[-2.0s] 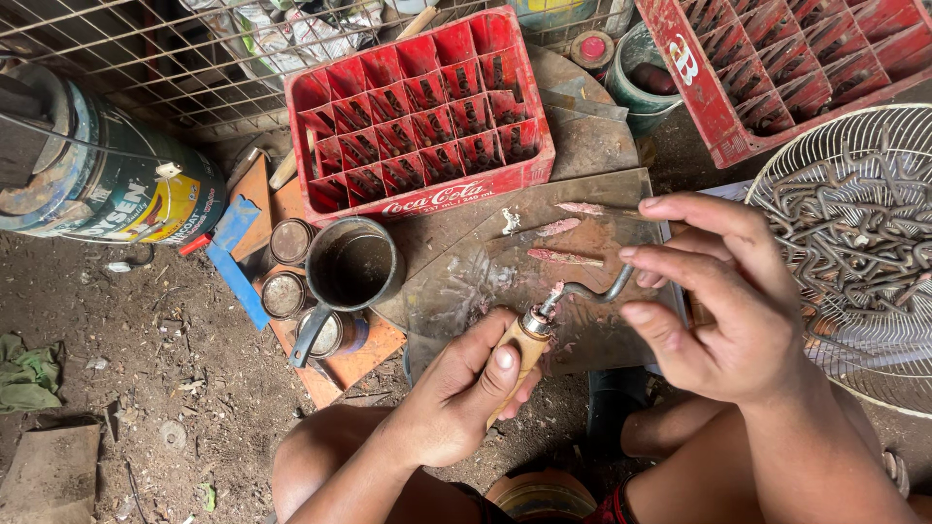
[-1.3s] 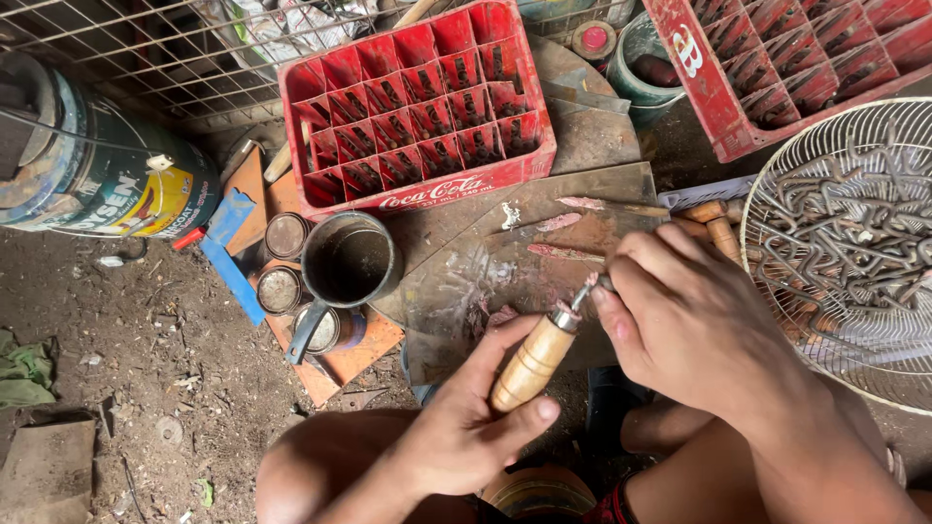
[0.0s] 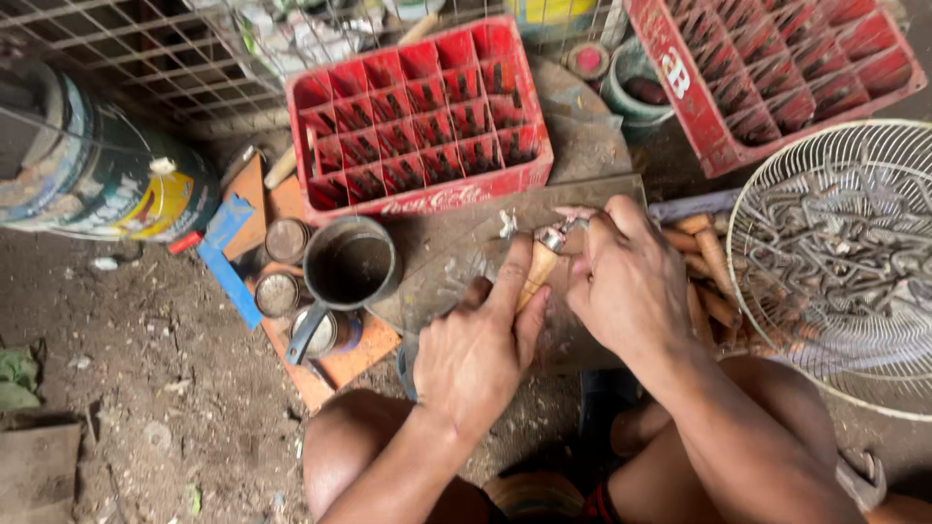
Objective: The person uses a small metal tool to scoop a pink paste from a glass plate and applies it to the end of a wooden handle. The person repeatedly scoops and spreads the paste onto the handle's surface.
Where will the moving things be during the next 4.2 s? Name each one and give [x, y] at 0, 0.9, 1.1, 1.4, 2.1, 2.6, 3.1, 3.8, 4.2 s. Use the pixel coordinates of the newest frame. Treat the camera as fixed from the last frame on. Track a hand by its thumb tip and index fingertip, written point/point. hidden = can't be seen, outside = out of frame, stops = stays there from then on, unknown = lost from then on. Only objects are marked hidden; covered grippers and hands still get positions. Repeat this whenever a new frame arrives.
wooden handle with metal ferrule: [529, 284] [469, 363] [419, 365] [421, 319] [500, 364] [497, 369] [489, 353] [478, 376] [477, 375]
bent metal rod tool: [574, 224] [494, 270] [422, 260] [422, 243] [556, 272] [679, 251] [638, 352] [631, 375] [630, 384]
left hand: [542, 300]/[518, 234] [480, 390]/[474, 343] [421, 367]/[427, 337] [434, 322]/[433, 319] [499, 388]/[509, 357] [504, 392]/[497, 344] [490, 362]/[488, 323] [497, 397]/[502, 353] [483, 385]/[486, 355]
right hand: [581, 265]/[592, 252] [537, 296]/[538, 215] [558, 260]/[576, 188] [512, 288]/[512, 256] [560, 273]/[575, 265] [684, 246]/[687, 253] [653, 374]/[672, 365] [650, 421]/[674, 411] [635, 429]/[667, 422]

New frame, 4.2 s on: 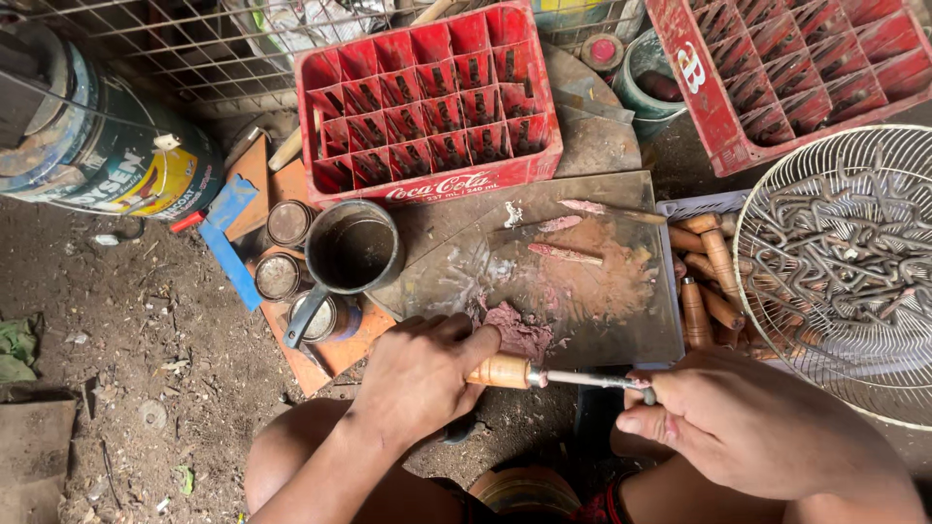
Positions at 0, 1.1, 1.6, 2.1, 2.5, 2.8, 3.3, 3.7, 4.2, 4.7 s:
wooden handle with metal ferrule: [473, 367] [495, 381] [485, 377] [482, 378] [477, 379] [474, 321] [501, 302] [510, 261] [490, 282] [486, 286]
bent metal rod tool: [626, 383] [583, 431] [575, 449] [564, 442] [565, 435] [570, 358] [593, 360] [613, 295] [575, 327] [597, 298]
left hand: [479, 377]/[483, 347] [498, 407]/[517, 369] [508, 405]/[517, 378] [506, 409]/[519, 386] [503, 420]/[508, 399] [534, 342]/[522, 317] [524, 350]/[535, 327] [567, 275]/[559, 251] [521, 320]/[529, 297] [532, 301]/[522, 279]
right hand: [630, 428]/[661, 422] [554, 509]/[512, 316] [543, 462]/[494, 328] [546, 445]/[487, 328] [541, 441]/[488, 332] [523, 378]/[482, 270] [567, 370]/[526, 275] [568, 321]/[533, 227] [540, 355]/[514, 255] [577, 321]/[573, 310]

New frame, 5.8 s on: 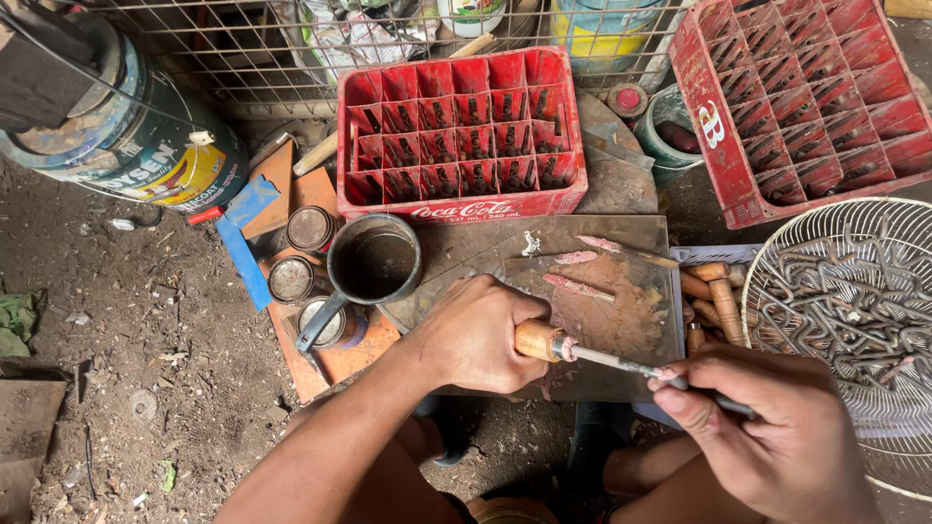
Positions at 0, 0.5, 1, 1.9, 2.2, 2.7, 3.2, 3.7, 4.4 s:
wooden handle with metal ferrule: [510, 332] [524, 328] [513, 328] [531, 349] [536, 371] [538, 471] [530, 402] [534, 396] [495, 341]
bent metal rod tool: [658, 374] [704, 309] [684, 313] [655, 340] [641, 364] [654, 438] [631, 346] [638, 340] [809, 273]
left hand: [534, 362]/[519, 346] [557, 353]/[538, 335] [549, 355]/[532, 335] [568, 358]/[559, 353] [568, 402]/[554, 398] outside/[548, 502] [592, 437]/[553, 430] [591, 434]/[551, 425] [514, 361]/[520, 330]
right hand: [674, 399]/[671, 384] [769, 326]/[711, 357] [724, 332]/[680, 359] [655, 369]/[668, 397] [639, 390]/[660, 406] [663, 457]/[654, 446] [730, 357]/[701, 296] [711, 331]/[742, 274] [819, 267]/[809, 280]

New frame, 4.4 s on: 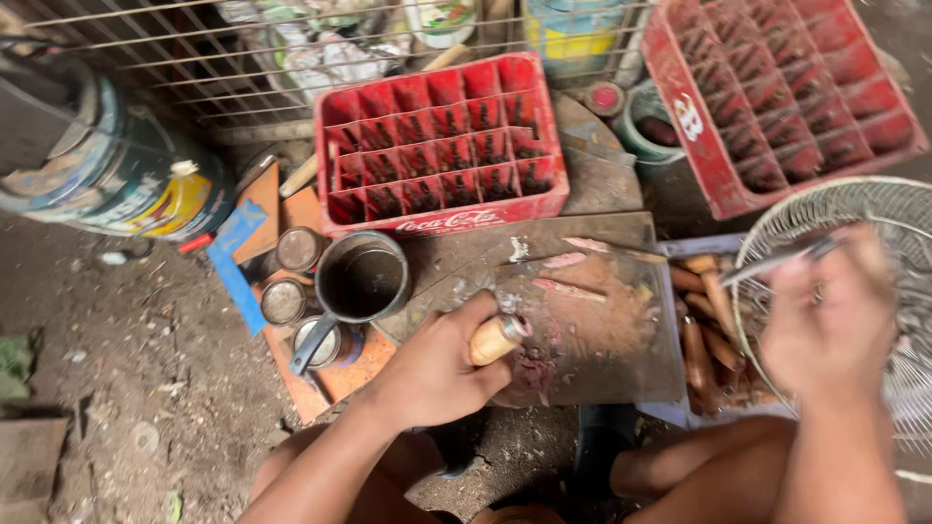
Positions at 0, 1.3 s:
bent metal rod tool: [789, 256] [622, 309]
right hand: [798, 249]/[791, 263] [641, 334]/[646, 321]

